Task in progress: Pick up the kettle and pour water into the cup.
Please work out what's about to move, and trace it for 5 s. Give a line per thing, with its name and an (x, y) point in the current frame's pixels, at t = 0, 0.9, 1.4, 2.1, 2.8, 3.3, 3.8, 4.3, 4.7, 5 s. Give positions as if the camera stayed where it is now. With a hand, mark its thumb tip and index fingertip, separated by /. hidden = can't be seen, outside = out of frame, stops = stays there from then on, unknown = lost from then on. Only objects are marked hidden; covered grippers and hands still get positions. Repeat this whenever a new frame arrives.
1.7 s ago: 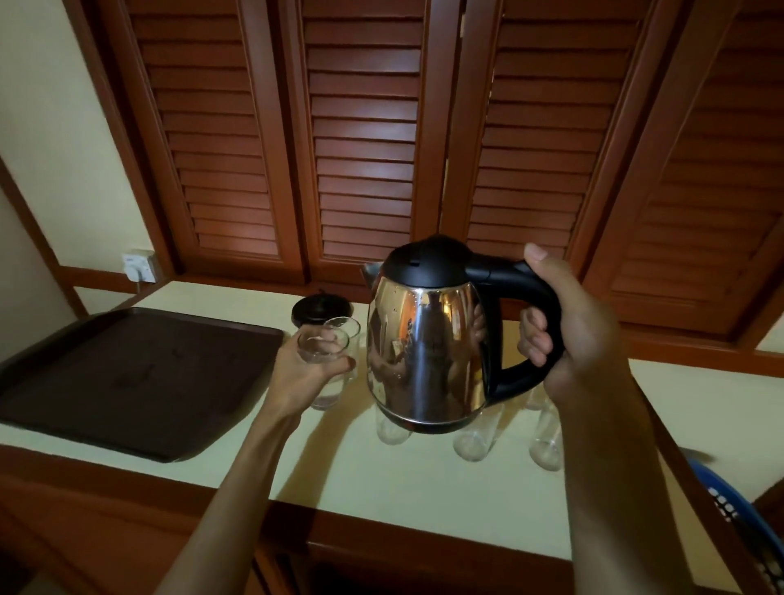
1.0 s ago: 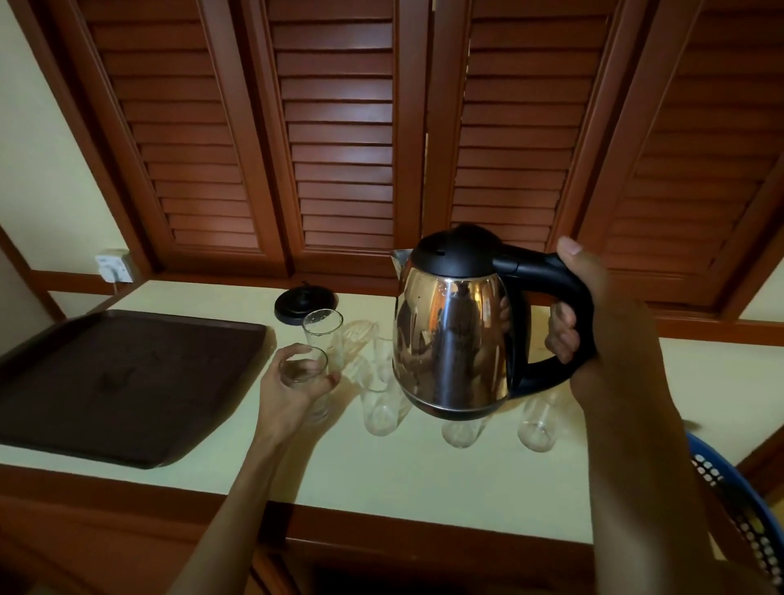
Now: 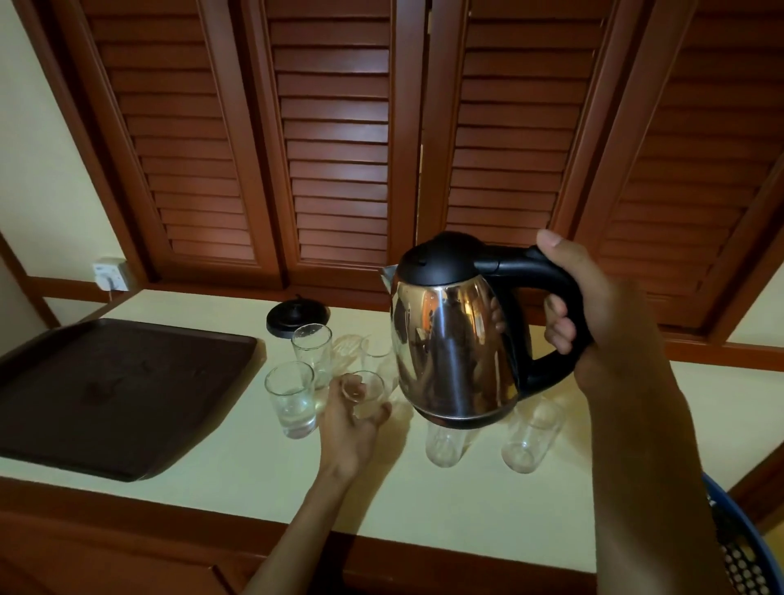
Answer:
steel kettle with black handle: (456, 334) (463, 331) (471, 329) (488, 330) (468, 324) (468, 344) (457, 359) (459, 371) (488, 380) (539, 367)
clear drinking glass: (364, 402) (366, 363) (369, 368) (375, 374) (374, 349) (368, 397) (367, 410) stops
left hand: (390, 409)/(366, 384) (387, 382)/(378, 354) (385, 388)/(377, 364) (397, 396)/(387, 370) (387, 352)/(383, 326) (386, 406)/(375, 376) (396, 419)/(377, 388) (415, 401)/(376, 340) (437, 418)/(417, 366) (489, 415)/(448, 365)
right hand: (546, 231)/(527, 281) (434, 214)/(493, 261) (442, 214)/(492, 259) (465, 213)/(515, 260) (529, 202)/(543, 260) (587, 257)/(561, 290) (578, 277)/(566, 317) (603, 306)/(588, 360) (652, 309)/(629, 357) (668, 285)/(667, 337)

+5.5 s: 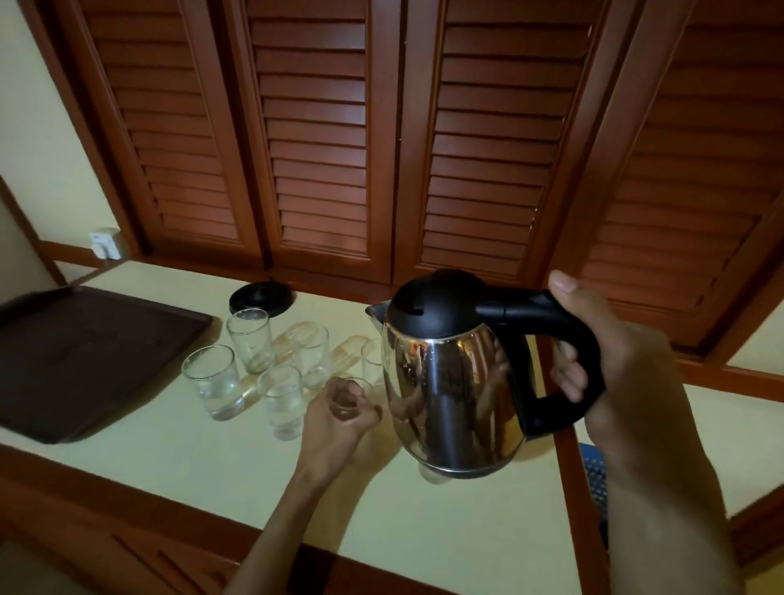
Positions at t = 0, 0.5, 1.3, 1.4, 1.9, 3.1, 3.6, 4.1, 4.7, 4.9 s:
steel kettle with black handle: (450, 377) (472, 383) (516, 398) (520, 398) (536, 389) (514, 421) (532, 430) (550, 428) (583, 452) (601, 464)
clear drinking glass: (353, 415) (351, 387) (367, 409) (366, 415) (366, 425) (374, 417) (372, 427) stops
clear drinking glass: (434, 474) (434, 474) (434, 474) (434, 474) (434, 474) (434, 474) (434, 474) (434, 474) (443, 433) (451, 437)
left hand: (378, 415)/(360, 407) (382, 387)/(365, 368) (394, 431)/(379, 403) (391, 436)/(376, 408) (388, 446)/(371, 423) (402, 424)/(386, 397) (402, 423)/(378, 407) (423, 432)/(400, 386) (476, 437)/(448, 416) (474, 456)/(458, 429)
right hand: (563, 284)/(567, 366) (562, 283)/(576, 355) (461, 259)/(521, 304) (462, 258)/(527, 305) (473, 248)/(543, 289) (538, 276)/(577, 342) (649, 326)/(654, 400) (677, 343)/(665, 409) (697, 356)/(704, 430) (656, 337)/(693, 417)

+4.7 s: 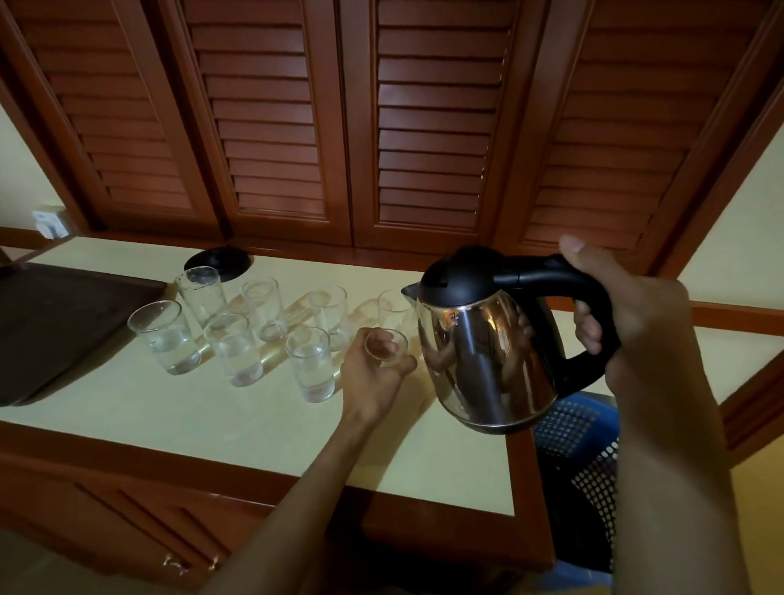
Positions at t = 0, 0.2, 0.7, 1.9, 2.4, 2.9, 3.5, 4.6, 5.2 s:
steel kettle with black handle: (484, 342) (495, 348) (518, 348) (538, 312) (515, 336) (495, 340) (496, 333) (500, 317) (493, 297)
clear drinking glass: (385, 361) (391, 362) (400, 361) (388, 365) (392, 352) (390, 340) (394, 379) stops
clear drinking glass: (394, 312) (394, 312) (394, 312) (394, 312) (394, 312) (394, 312) (394, 312) (397, 316) (383, 268)
left hand: (417, 363)/(391, 347) (414, 378)/(400, 357) (425, 381)/(411, 354) (408, 384)/(396, 362) (416, 371)/(405, 345) (421, 345)/(407, 320) (416, 382)/(408, 360) (416, 332)/(394, 303) (406, 254)/(400, 249)
right hand: (571, 242)/(580, 309) (537, 229)/(567, 296) (470, 228)/(524, 271) (495, 165)/(543, 209) (492, 196)/(540, 255) (565, 218)/(593, 292) (602, 242)/(605, 303) (583, 238)/(596, 296) (593, 229)/(570, 264)

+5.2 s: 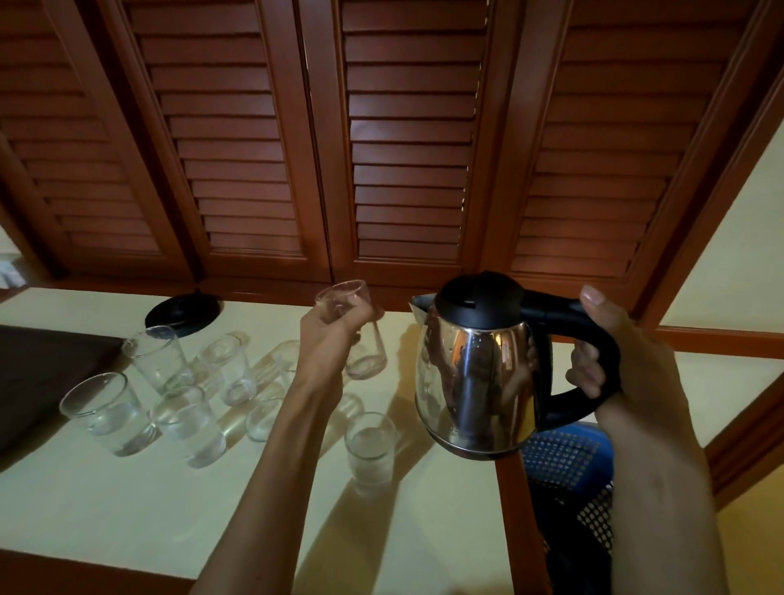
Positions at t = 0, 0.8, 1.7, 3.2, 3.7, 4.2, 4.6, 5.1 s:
steel kettle with black handle: (478, 368) (469, 319) (495, 273) (460, 342) (485, 376) (467, 387) (456, 388) (463, 388)
clear drinking glass: (354, 329) (358, 352) (363, 359) (347, 306) (385, 366) (382, 382) stops
clear drinking glass: (289, 362) (289, 362) (289, 362) (289, 362) (289, 362) (289, 362) (289, 362) (303, 372)
left hand: (379, 313)/(372, 308) (381, 377)/(368, 345) (380, 382)/(367, 359) (377, 310)/(361, 282) (419, 369)/(390, 349) (400, 402)/(385, 369) (405, 394)/(391, 359) (319, 395)/(318, 352)
right hand: (587, 294)/(562, 327) (424, 204)/(466, 242) (411, 145)/(470, 170) (575, 249)/(569, 301) (603, 298)/(575, 347) (568, 307)/(572, 364) (548, 308)/(563, 369) (547, 314)/(565, 370)

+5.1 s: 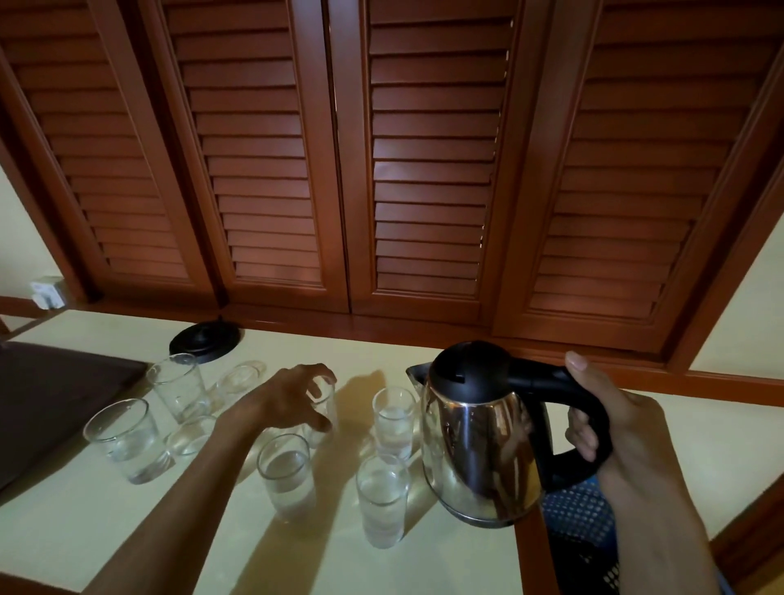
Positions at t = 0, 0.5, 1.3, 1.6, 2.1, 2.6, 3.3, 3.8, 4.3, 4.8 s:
steel kettle with black handle: (479, 436) (488, 428) (488, 356) (487, 342) (484, 323) (484, 306) (481, 303) (464, 312) (458, 339) (459, 400)
clear drinking glass: (317, 407) (327, 340) (353, 369) (368, 387) (361, 390) (351, 387) (346, 390) (328, 374) (313, 338) (317, 385)
left hand: (332, 431)/(333, 386) (337, 347)/(327, 329) (382, 389)/(375, 353) (395, 403)/(386, 368) (387, 407)/(378, 375) (378, 405)/(370, 373) (375, 405)/(368, 373) (374, 374)/(359, 344) (359, 326)/(356, 293) (359, 387)/(337, 363)
right hand: (567, 364)/(587, 423) (585, 354)/(598, 414) (532, 229)/(557, 291) (465, 214)/(509, 258) (408, 213)/(469, 226) (408, 185)/(465, 199) (400, 178)/(457, 190) (456, 160)/(495, 203) (582, 221)/(560, 247) (611, 322)/(587, 361)

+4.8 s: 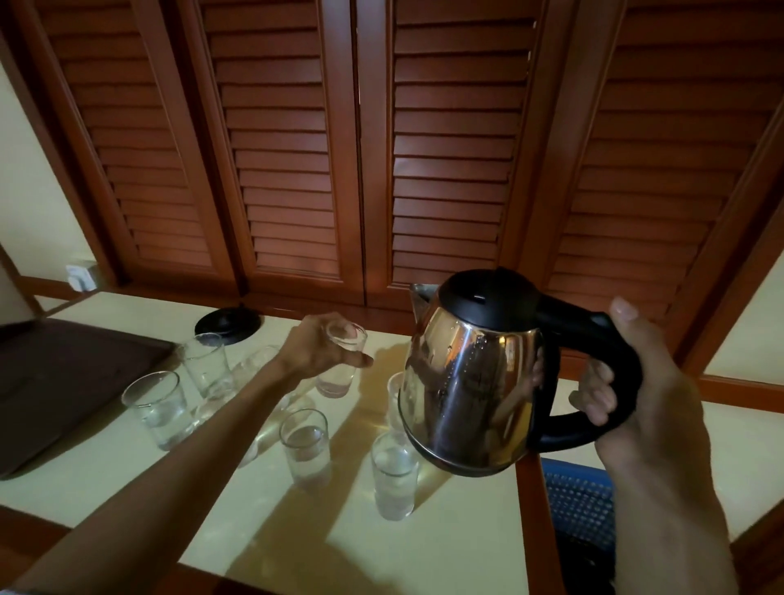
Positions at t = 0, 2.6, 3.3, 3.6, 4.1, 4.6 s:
steel kettle with black handle: (473, 374) (250, 290) (217, 275) (224, 263) (220, 230) (217, 227)
clear drinking glass: (339, 359) (244, 366) stops
clear drinking glass: (265, 371) (200, 302) (201, 320) (204, 327) stops
left hand: (376, 368)/(354, 346) (236, 310)/(234, 286) (218, 348)/(226, 313) (221, 355)/(228, 321) (226, 353)/(226, 322) (218, 352)/(227, 323)
right hand: (619, 304)/(594, 339) (303, 203)/(307, 250) (172, 179)/(235, 203) (161, 164)/(235, 179) (147, 124)/(219, 146) (150, 125)/(217, 148)

